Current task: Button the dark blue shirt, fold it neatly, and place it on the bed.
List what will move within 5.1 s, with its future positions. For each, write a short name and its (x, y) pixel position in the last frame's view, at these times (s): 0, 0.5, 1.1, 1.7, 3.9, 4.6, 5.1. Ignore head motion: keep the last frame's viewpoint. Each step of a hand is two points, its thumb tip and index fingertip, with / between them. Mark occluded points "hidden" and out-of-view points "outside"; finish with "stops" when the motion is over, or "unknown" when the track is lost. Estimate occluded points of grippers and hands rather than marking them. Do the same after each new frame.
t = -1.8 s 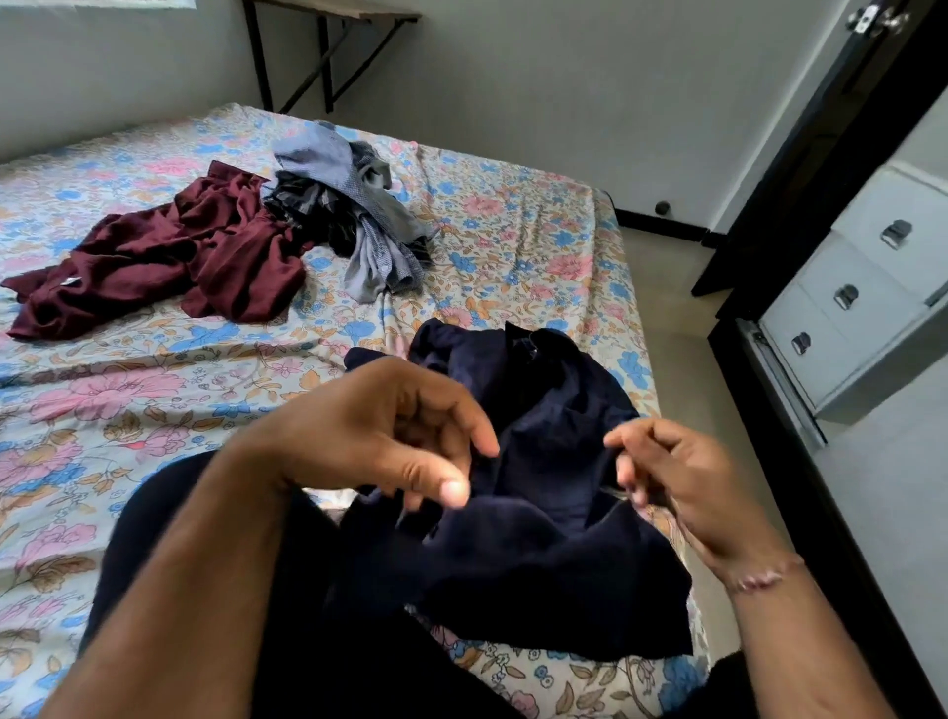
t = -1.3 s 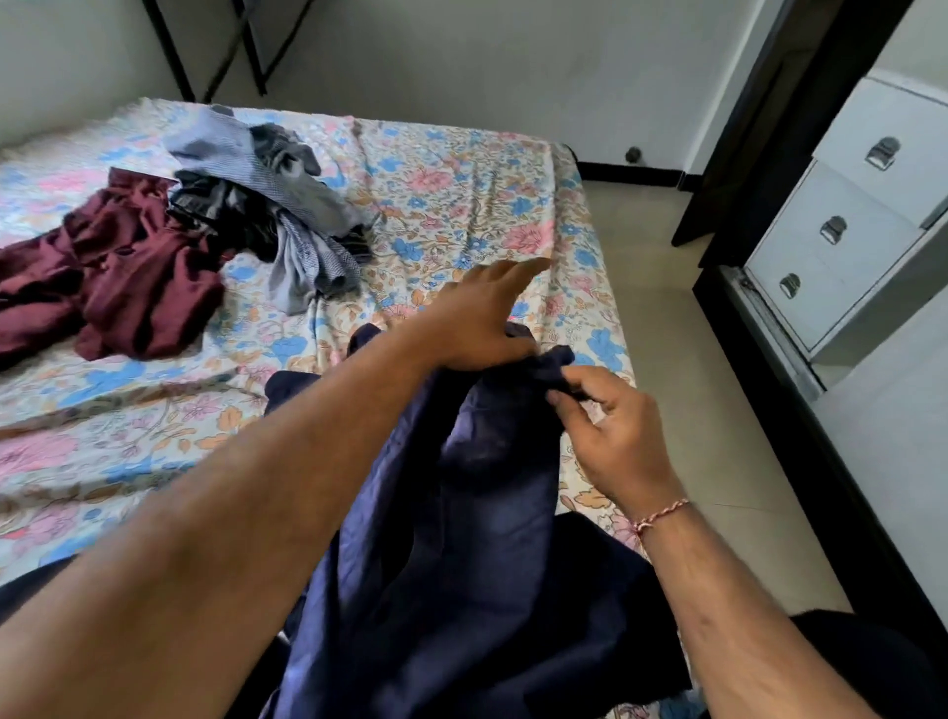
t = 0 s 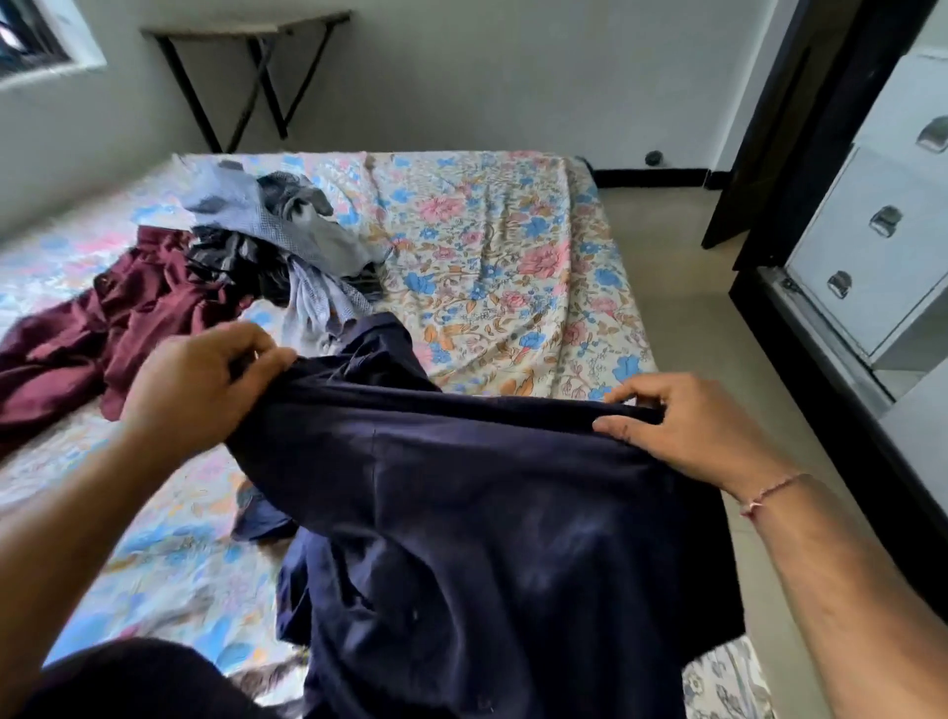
dark blue button-up shirt: (481, 534) (483, 573) (481, 535) (481, 545) (357, 138) (358, 235) (377, 495)
left hand: (293, 341)/(274, 356) (367, 446)/(379, 428) (286, 408)/(282, 419) (301, 438)/(277, 441) outside (5, 275)/(23, 280) (88, 598)/(74, 627)
right hand: (599, 427)/(612, 416) (664, 522)/(670, 532) (689, 394)/(697, 383) (624, 472)/(634, 473) (599, 41)/(592, 45) (663, 274)/(653, 239) (651, 578)/(643, 507)

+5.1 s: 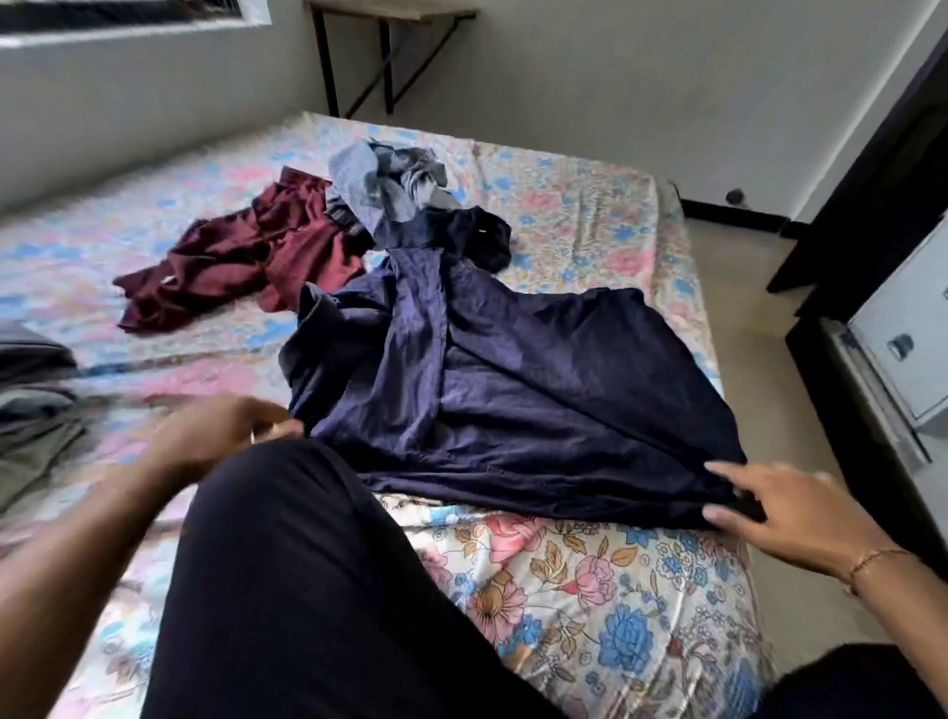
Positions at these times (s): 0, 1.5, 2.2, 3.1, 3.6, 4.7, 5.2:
dark blue button-up shirt: (504, 393) (521, 389) (481, 387) (540, 362) (512, 367) (497, 380) (489, 383)
left hand: (296, 412)/(276, 434) (374, 380)/(377, 344) (262, 307)/(242, 292) (499, 263)/(502, 260) (410, 357)/(401, 329) (309, 369)/(283, 385) (249, 365)/(233, 363)
right hand: (705, 500)/(702, 456) (514, 440)/(516, 404) (542, 439)/(547, 413) (649, 285)/(650, 281) (598, 367)/(606, 352) (626, 456)/(621, 425) (702, 503)/(751, 476)

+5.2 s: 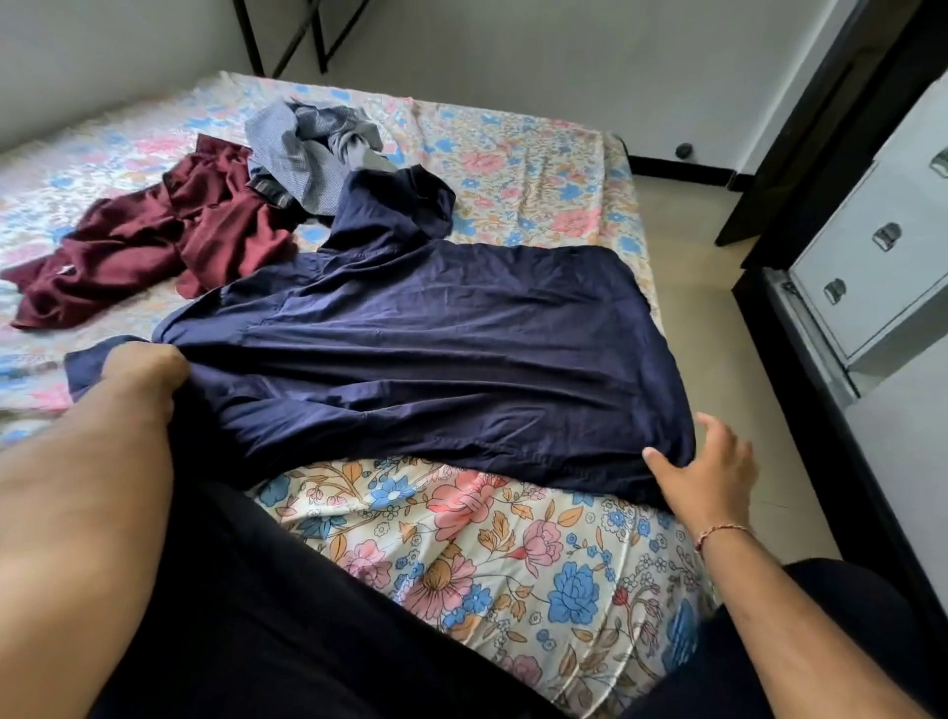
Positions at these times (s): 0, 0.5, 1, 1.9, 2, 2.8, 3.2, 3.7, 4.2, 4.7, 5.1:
dark blue button-up shirt: (430, 356) (430, 358) (444, 366) (448, 367) (450, 360) (443, 327) (454, 307) (440, 308) (448, 366) (447, 361) (438, 366)
left hand: (165, 357)/(148, 355) (162, 386)/(146, 387) (235, 435)/(194, 414) (267, 481)/(253, 475) (290, 424)/(284, 433) (210, 354)/(243, 346) (357, 367)/(388, 296) (257, 349)/(302, 307) (239, 444)/(296, 378) (203, 375)/(211, 328) (73, 394)/(89, 373)
right hand: (645, 458)/(691, 428) (682, 468)/(678, 468) (685, 496)/(692, 489) (605, 513)/(576, 464) (657, 485)/(614, 434) (709, 375)/(654, 354) (590, 375)/(565, 320) (661, 374)/(602, 328) (689, 462)/(643, 408) (374, 432)/(370, 399) (346, 424)/(343, 376)

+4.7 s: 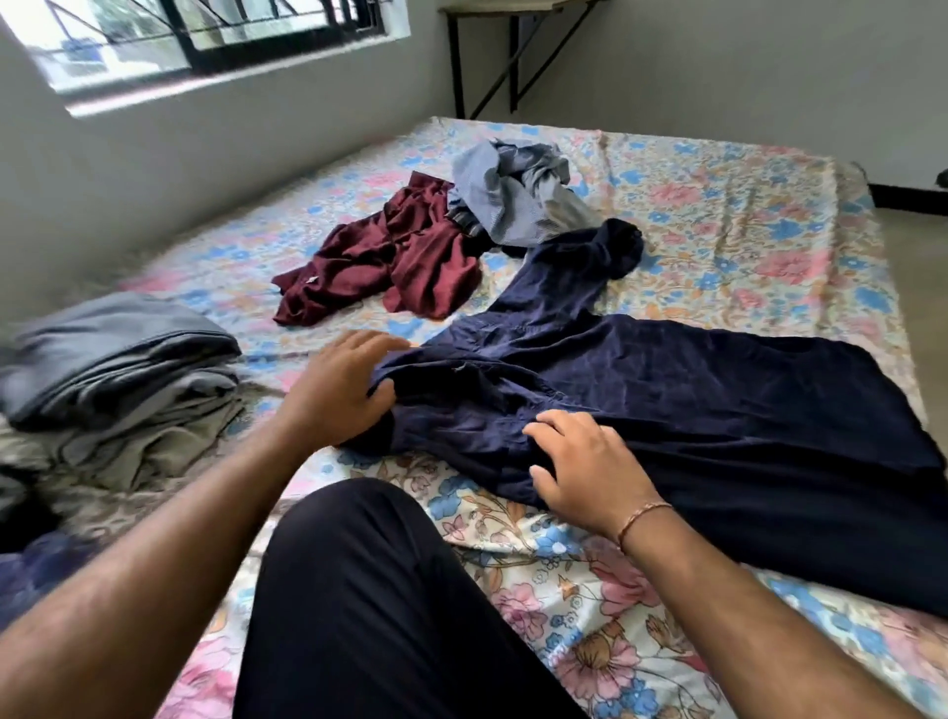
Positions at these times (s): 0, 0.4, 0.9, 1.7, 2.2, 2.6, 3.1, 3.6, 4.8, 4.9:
dark blue button-up shirt: (630, 415) (614, 416) (646, 412) (646, 433) (634, 424) (618, 424) (610, 427) (636, 429) (625, 448) (626, 451)
left hand: (402, 388)/(414, 347) (306, 385)/(320, 370) (545, 317)/(546, 338) (487, 408)/(506, 376) (544, 459)/(518, 442) (527, 389)/(505, 394) (523, 392)/(495, 389) (601, 431)/(574, 390) (569, 446)/(540, 418) (604, 469)/(552, 450)
right hand: (540, 474)/(538, 436) (510, 456)/(511, 407) (520, 513)/(513, 548) (811, 469)/(796, 444) (900, 445)/(901, 449) (851, 486)/(882, 436) (900, 493)/outside (760, 467)/(758, 432) (901, 502)/(843, 453) (885, 517)/(867, 481)

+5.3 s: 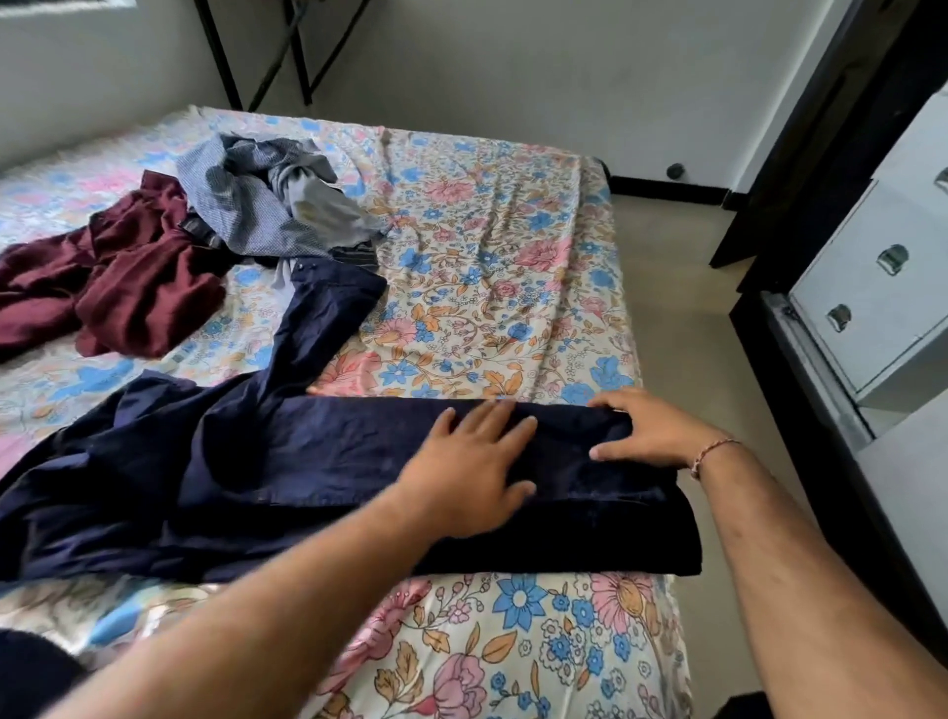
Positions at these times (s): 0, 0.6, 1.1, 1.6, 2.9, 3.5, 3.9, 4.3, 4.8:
dark blue button-up shirt: (348, 482) (359, 485) (317, 488) (267, 483) (301, 481) (329, 491) (333, 488) (368, 492) (360, 487)
left hand: (535, 479)/(527, 412) (587, 453)/(572, 403) (282, 412)/(292, 379) (207, 403)/(197, 406) (264, 450)/(314, 383) (315, 451)/(350, 415) (568, 523)/(558, 439) (625, 528)/(613, 454) (626, 506)/(574, 430)
right hand: (594, 455)/(590, 412) (596, 444)/(594, 405) (418, 410)/(433, 372) (250, 327)/(286, 311) (519, 311)/(511, 306) (590, 392)/(610, 400) (601, 395)/(601, 434) (606, 453)/(639, 440) (615, 436)/(609, 422)

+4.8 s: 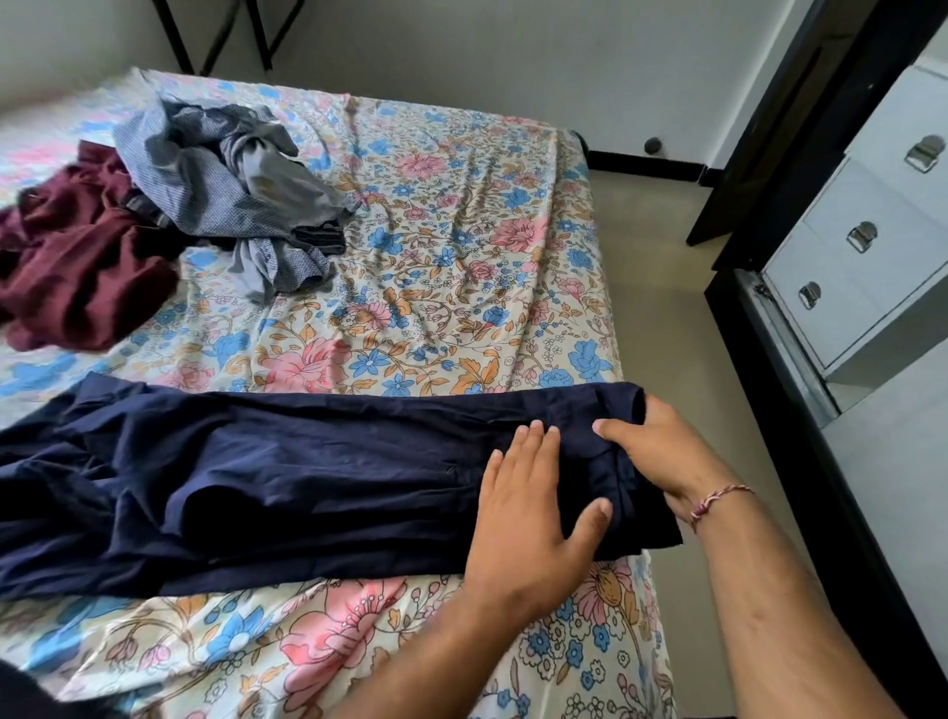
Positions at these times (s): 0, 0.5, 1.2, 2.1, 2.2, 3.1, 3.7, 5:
dark blue button-up shirt: (326, 486) (270, 483) (244, 484) (250, 490) (249, 492) (273, 482) (274, 496) outside
left hand: (603, 497)/(550, 418) (459, 472)/(470, 414) (514, 480)/(463, 416) (359, 480)/(325, 396) (373, 458)/(359, 365) (300, 441)/(353, 427) (227, 459)/(237, 446) outside
right hand: (592, 422)/(586, 408) (571, 380)/(545, 379) (504, 438)/(493, 428) (429, 474)/(419, 429) (402, 495)/(394, 445) (338, 429)/(322, 377) (338, 455)/(346, 452) outside

